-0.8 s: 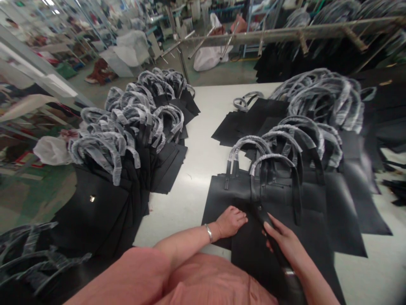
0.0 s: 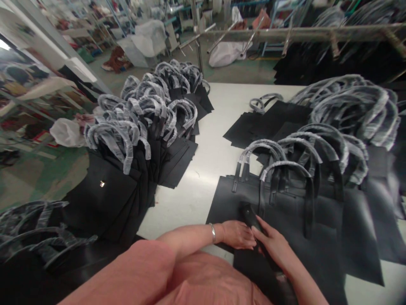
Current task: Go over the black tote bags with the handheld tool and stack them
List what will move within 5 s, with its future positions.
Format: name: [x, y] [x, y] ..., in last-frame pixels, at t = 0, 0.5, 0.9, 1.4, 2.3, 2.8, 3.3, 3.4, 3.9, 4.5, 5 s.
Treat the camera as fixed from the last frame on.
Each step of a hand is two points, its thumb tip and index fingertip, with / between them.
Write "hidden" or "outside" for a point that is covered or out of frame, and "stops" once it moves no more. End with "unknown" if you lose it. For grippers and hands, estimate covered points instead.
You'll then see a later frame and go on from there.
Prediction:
black handheld nozzle tool: [261, 240] [251, 214] [274, 243] [257, 238] [263, 234] [289, 254] [291, 254] [292, 258] [289, 254] [345, 272] [367, 283]
left hand: [252, 250]/[250, 245] [250, 247]/[250, 246] [241, 205]/[243, 205] [244, 205]/[243, 205] [245, 208]/[246, 209] [258, 210]/[259, 210] [263, 213]/[259, 212] [263, 213]/[259, 213] [262, 214]/[260, 213] [263, 221]/[261, 212] [261, 220]/[260, 211]
right hand: [253, 224]/[255, 215] [251, 214]/[257, 206] [269, 240]/[273, 230] [255, 237]/[258, 226] [261, 234]/[261, 221] [289, 250]/[288, 241] [293, 249]/[286, 237] [291, 249]/[285, 238] [292, 241]/[286, 231] [346, 250]/[340, 247] [363, 260]/[356, 257]

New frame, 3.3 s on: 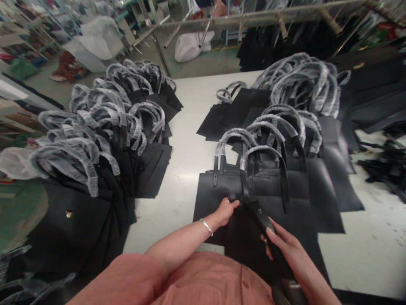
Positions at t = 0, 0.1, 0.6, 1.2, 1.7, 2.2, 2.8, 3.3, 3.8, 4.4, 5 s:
black handheld nozzle tool: [268, 235] [269, 238] [267, 235] [314, 236] [330, 241] [336, 238] [369, 255] [363, 265] [357, 276] [295, 248] [269, 230]
black tote bag panel with gold clasp: [266, 241] [267, 244] [265, 241] [270, 236] [271, 235] [272, 235] [277, 219] [254, 198] [253, 232] [249, 228] [249, 228]
left hand: [242, 201]/[240, 201] [242, 202]/[240, 201] [242, 203]/[241, 201] [244, 208]/[242, 200] [243, 207]/[241, 199] [243, 207]/[241, 199] [247, 191]/[244, 183] [249, 168]/[246, 160] [286, 229]/[283, 215] [261, 236]/[265, 220] [260, 234]/[264, 219]
right hand: [266, 230]/[264, 219] [265, 231]/[263, 220] [265, 222]/[264, 213] [312, 217]/[309, 214] [325, 222]/[321, 219] [331, 219]/[329, 218] [363, 242]/[357, 235] unknown

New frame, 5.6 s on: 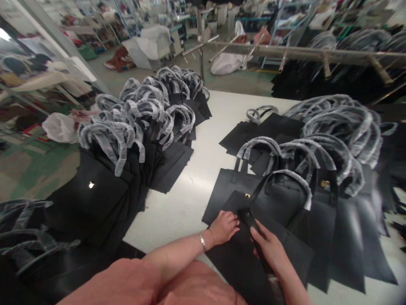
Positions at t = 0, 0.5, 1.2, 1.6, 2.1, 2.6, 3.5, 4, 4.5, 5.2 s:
black handheld nozzle tool: [256, 239] [250, 230] [295, 278] [312, 304] [309, 300] [339, 299] outside outside outside outside
black tote bag panel with gold clasp: [254, 254] [254, 254] [209, 222] [185, 209] stops
black tote bag panel with gold clasp: [227, 193] [227, 193] [227, 193] [227, 193] [227, 193] [227, 193] [227, 193] [227, 193] [227, 193] [252, 213]
left hand: [239, 230]/[239, 224] [235, 223]/[238, 220] [192, 191]/[188, 190] [240, 210]/[243, 199] unknown
right hand: [252, 228]/[252, 220] [248, 225]/[252, 217] [296, 285]/[296, 268] outside/[311, 297] [312, 298]/[310, 290] [340, 290]/[336, 284] [319, 303]/[315, 294] outside unknown

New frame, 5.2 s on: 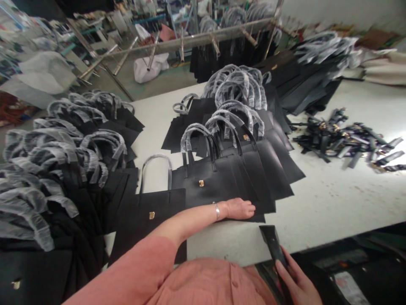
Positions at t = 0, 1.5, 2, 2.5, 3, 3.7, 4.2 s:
black handheld nozzle tool: [276, 252] hidden [251, 173] [257, 170] [255, 173] [243, 177] [239, 182]
black tote bag panel with gold clasp: [209, 191] [215, 214] [216, 210] stops
left hand: [250, 213]/[247, 215] [241, 216]/[241, 200] [236, 207]/[237, 195] [235, 206]/[237, 194] stops

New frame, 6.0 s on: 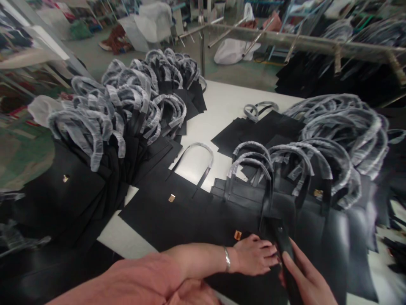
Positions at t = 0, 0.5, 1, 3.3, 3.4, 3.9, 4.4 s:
black handheld nozzle tool: [284, 252] [252, 258] [243, 254] [220, 236] [219, 235] [236, 240] [257, 260]
black tote bag panel with gold clasp: [240, 251] [256, 269] [249, 265] [237, 258] [237, 259] [241, 255] [243, 264]
left hand: [273, 270]/[274, 261] [238, 280]/[245, 275] [227, 272]/[236, 260] [211, 220]/[213, 206] [213, 223]/[214, 206] [215, 223]/[218, 209] [222, 219]/[218, 219]
right hand: [283, 250]/[284, 238] [249, 254]/[252, 241] [236, 239]/[242, 231] [217, 232]/[225, 224] [216, 227]/[223, 220] [233, 229]/[241, 223] [255, 249]/[265, 240]

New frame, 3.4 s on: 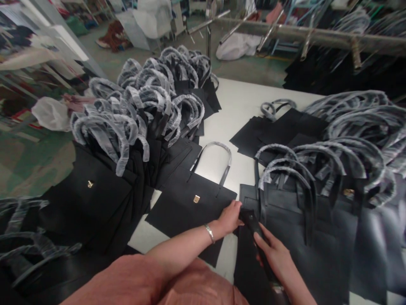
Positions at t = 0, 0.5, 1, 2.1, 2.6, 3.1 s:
black handheld nozzle tool: [257, 237] [275, 242] [304, 262] outside outside [311, 295]
black tote bag panel with gold clasp: [278, 261] [282, 256] [290, 267] [266, 268] [266, 264] [266, 264]
left hand: [242, 224]/[242, 207] [245, 224]/[246, 210] [256, 221]/[252, 221] [274, 291]/[282, 280] [275, 290]/[280, 277] [273, 286]/[280, 276]
right hand: [255, 230]/[256, 222] [273, 232]/[275, 224] [304, 252]/[305, 242] outside outside/[306, 298] [306, 292]/[307, 276]

